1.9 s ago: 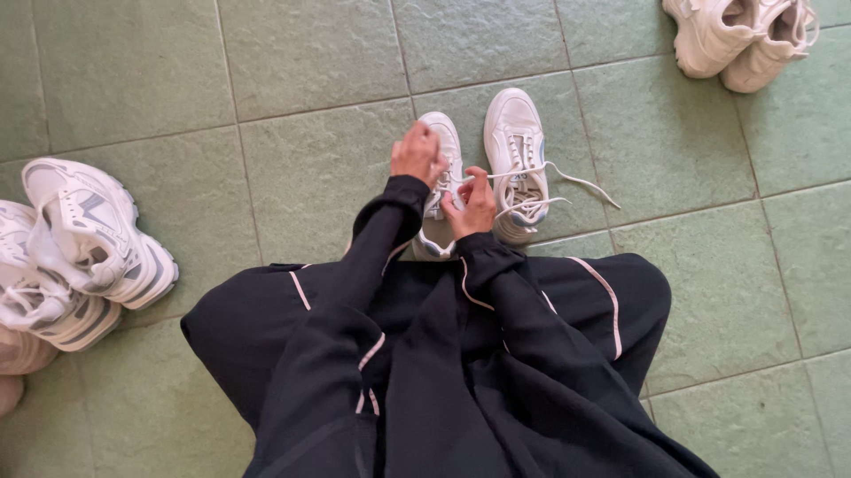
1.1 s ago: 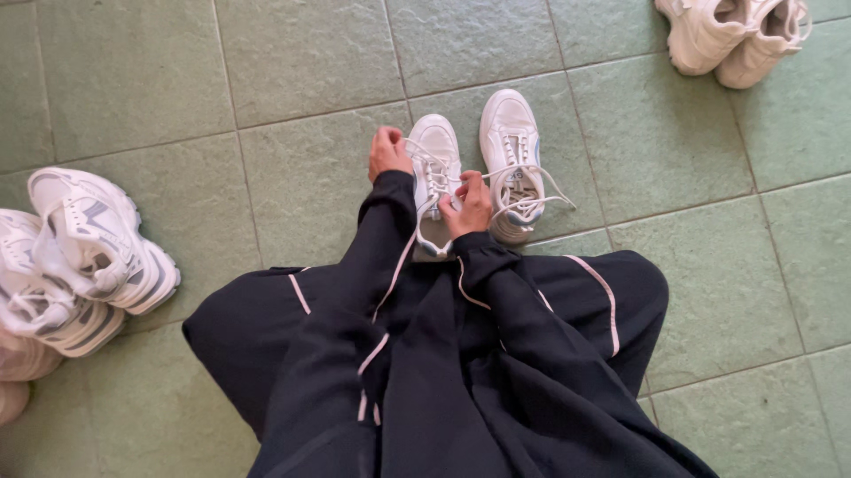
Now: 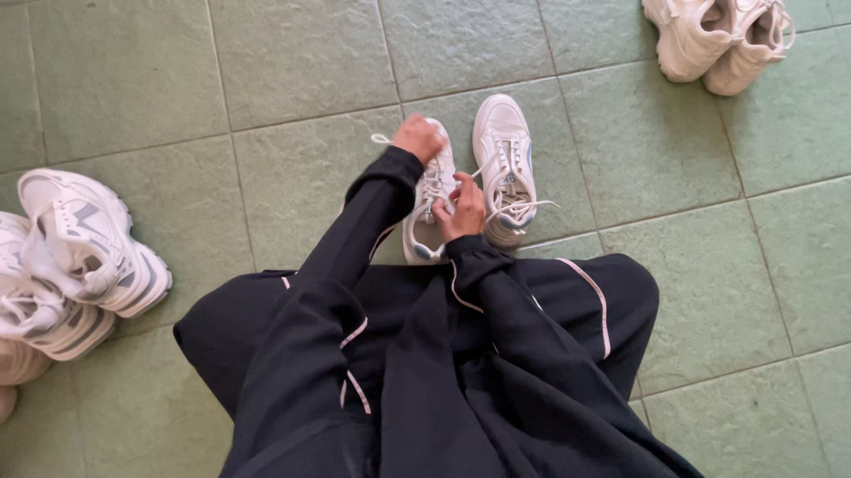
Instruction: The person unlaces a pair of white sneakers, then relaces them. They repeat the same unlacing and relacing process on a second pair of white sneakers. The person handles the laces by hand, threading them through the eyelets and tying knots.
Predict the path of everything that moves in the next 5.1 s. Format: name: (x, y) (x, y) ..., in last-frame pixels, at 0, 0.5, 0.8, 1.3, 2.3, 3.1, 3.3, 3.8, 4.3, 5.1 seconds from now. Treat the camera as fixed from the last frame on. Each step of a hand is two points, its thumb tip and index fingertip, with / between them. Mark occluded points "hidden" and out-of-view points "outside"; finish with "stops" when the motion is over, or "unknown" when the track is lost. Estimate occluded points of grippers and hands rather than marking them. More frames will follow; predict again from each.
white shoelace: (431, 173) (404, 131) (387, 125) (456, 222) (452, 217) (455, 164) (459, 180) (456, 150) (434, 181) (442, 185)
left hand: (431, 139)/(429, 139) (346, 68)/(339, 66) (318, 23)/(316, 10) (430, 188)/(417, 160) (417, 207)/(421, 166) (421, 212)/(417, 173) (423, 212)/(415, 172) (422, 211)/(405, 166) (416, 213)/(405, 165) (420, 210)/(413, 168)
right hand: (439, 203)/(454, 179) (437, 203)/(446, 178) (441, 200)/(444, 182) (447, 174)/(439, 170) (443, 150)/(435, 145) (485, 115)/(486, 113) (483, 141)/(464, 120) (521, 93)/(518, 89) (434, 161)/(429, 160) (437, 157)/(433, 153)

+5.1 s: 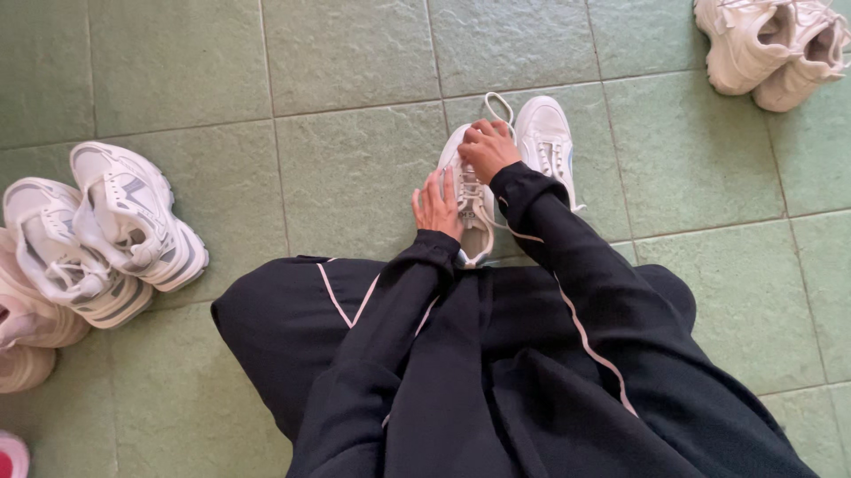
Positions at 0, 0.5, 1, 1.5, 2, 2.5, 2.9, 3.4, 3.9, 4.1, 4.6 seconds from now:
white sneaker with blue trim: (469, 198) (466, 193) (466, 195) (456, 183) (466, 196) (471, 199) (463, 193) (459, 189) (463, 200) stops
white shoelace: (473, 186) (491, 156) (472, 179) (463, 177) (466, 180) (479, 150) (480, 132) (513, 130) (495, 156) (490, 151) (486, 154)
left hand: (449, 209)/(446, 167) (473, 183)/(466, 167) (467, 176)/(459, 163) (462, 184)/(455, 178) (464, 160)/(460, 154) (481, 121)/(480, 122) (490, 172)/(479, 147) (440, 134)/(435, 120) (459, 179)/(448, 168) (458, 175)/(445, 168) (466, 172)/(459, 168)
right hand: (470, 157)/(467, 153) (518, 157)/(517, 145) (475, 177)/(478, 171) (455, 177)/(457, 175) (477, 165)/(478, 161) (488, 163)/(478, 152) (501, 119)/(494, 121) (608, 89)/(607, 79) (466, 184)/(467, 179) (465, 184)/(467, 179) (478, 180)/(480, 167)

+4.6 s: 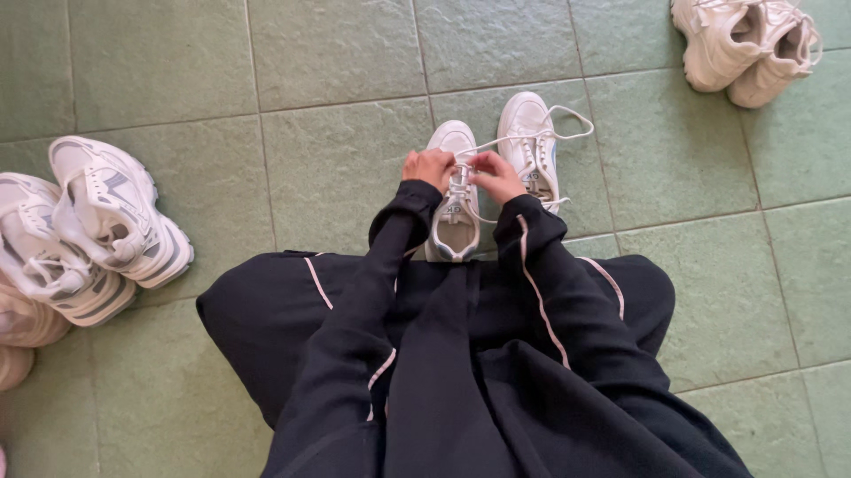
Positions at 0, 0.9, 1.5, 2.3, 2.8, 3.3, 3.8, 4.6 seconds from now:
white shoelace: (476, 150) (470, 157) (471, 144) (518, 147) (484, 159) (472, 158) (470, 157) (458, 133)
left hand: (456, 168)/(450, 165) (465, 141)/(465, 137) (454, 157)/(454, 156) (467, 188)/(457, 173) (458, 188)/(454, 182) (475, 184)/(459, 179) (459, 143)/(460, 144) (463, 71)/(468, 77)
right hand: (469, 176)/(470, 163) (464, 184)/(472, 153) (491, 110)/(488, 109) (568, 79)/(560, 67) (466, 185)/(465, 176) (466, 165)/(467, 157) (471, 173)/(470, 164) (483, 159)/(472, 155)

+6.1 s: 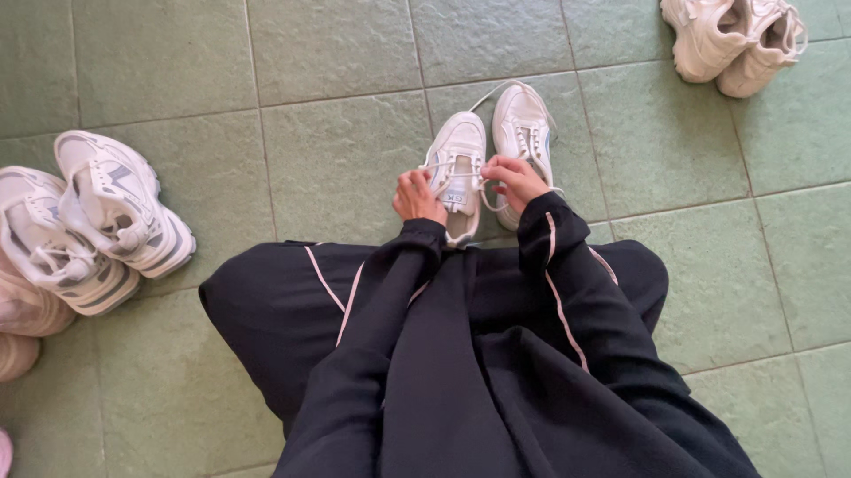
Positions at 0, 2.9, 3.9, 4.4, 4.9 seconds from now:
white shoelace: (465, 174) (532, 100) (445, 126) (512, 71) (535, 98)
left hand: (433, 195)/(424, 175) (502, 135)/(501, 148) (425, 55)/(432, 72) (516, 50)/(512, 55) (445, 25)/(456, 59)
right hand: (486, 166)/(488, 168) (645, 50)/(671, 1) (455, 194)/(463, 184) (486, 95)/(516, 42) (573, 82)/(551, 99)

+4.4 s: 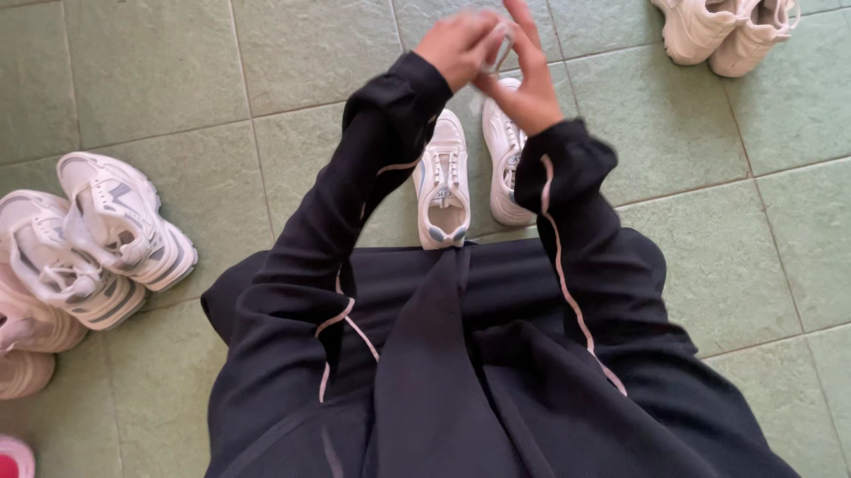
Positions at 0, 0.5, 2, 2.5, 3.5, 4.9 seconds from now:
white sneaker with blue trim: (443, 179) (443, 179) (440, 162) (437, 158) (438, 169) (355, 149)
white sneaker with blue trim: (507, 154) (507, 154) (507, 154) (489, 150) (492, 155) (395, 129)
white shoelace: (495, 53) (517, 78) (444, 202) (440, 194) (437, 195) (372, 172)
left hand: (496, 32)/(494, 37) (420, 10)/(434, 44) (436, 178)/(430, 154) (423, 181)/(411, 162) (434, 132)/(449, 114) (355, 173)/(340, 156)
right hand: (470, 80)/(495, 23) (554, 59)/(532, 78) (461, 185)/(467, 180) (472, 202)/(475, 195) (506, 141)/(502, 129) (391, 170)/(401, 161)

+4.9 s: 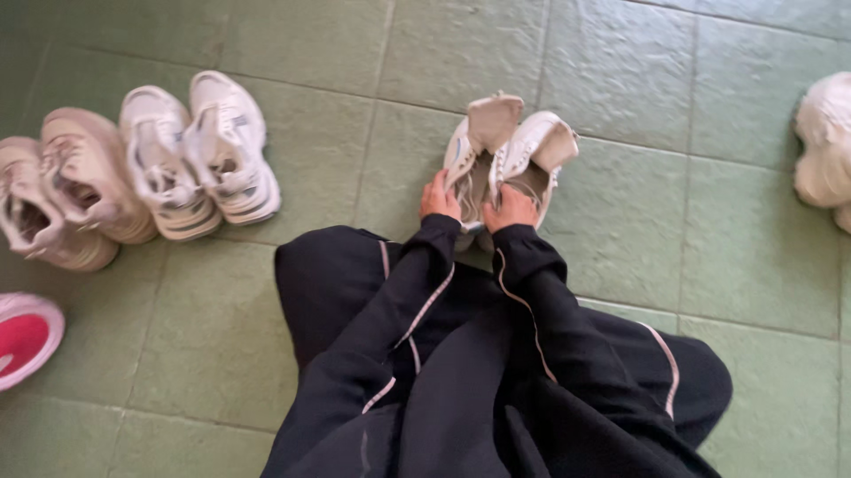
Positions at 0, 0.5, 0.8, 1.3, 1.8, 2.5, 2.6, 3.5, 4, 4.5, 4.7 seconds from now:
white sneaker with blue trim: (468, 173) (337, 154) (320, 160) (307, 168) (268, 164) (311, 31) (310, 30) (104, 144) hidden hidden hidden
white sneaker with blue trim: (529, 175) (395, 134) (378, 136) (363, 138) (323, 133) (371, 25) (370, 25) (153, 114) hidden hidden hidden
white shoelace: (469, 197) (350, 189) (339, 191) (332, 204) (300, 218) (331, 55) (329, 52) (121, 176) hidden hidden hidden
pair of pink-beige sneakers: (73, 193) (73, 193) (72, 182) (38, 164) (182, 19) (248, 12) (248, 12) (248, 12) hidden hidden hidden
pair of chunky white-and-grey sneakers: (199, 157) (199, 157) (199, 157) (199, 157) (199, 157) (186, 113) (188, 111) (97, 300) hidden hidden hidden
chunky cream sneaker: (824, 139) (824, 139) (824, 139) (824, 139) (824, 139) (824, 139) (824, 139) (824, 139) (824, 139) (430, 117) (433, 160)
chunky cream sneaker: (843, 216) (843, 216) (843, 216) (843, 216) (843, 216) (843, 216) (843, 216) (843, 216) (843, 216) (503, 114) (523, 183)
left hand: (451, 191)/(444, 169) (317, 192)/(301, 173) (137, 198)/(77, 211) (45, 168)/(17, 157) (170, 25)/(147, 4) (222, 160)/(202, 142) (213, 153)/(203, 135) (113, 325)/(75, 295) (433, 176)/(436, 119) (478, 178)/(471, 161) (461, 231)/(452, 215)
right hand: (488, 202)/(501, 197) (371, 179)/(382, 170) (350, 183)/(372, 164) (342, 187)/(352, 163) (306, 191)/(315, 166) (349, 46)/(356, 29) (347, 46)/(355, 32) (307, 170)/(281, 145) (497, 114)/(513, 75) (491, 170)/(484, 123) (468, 224)/(467, 179)

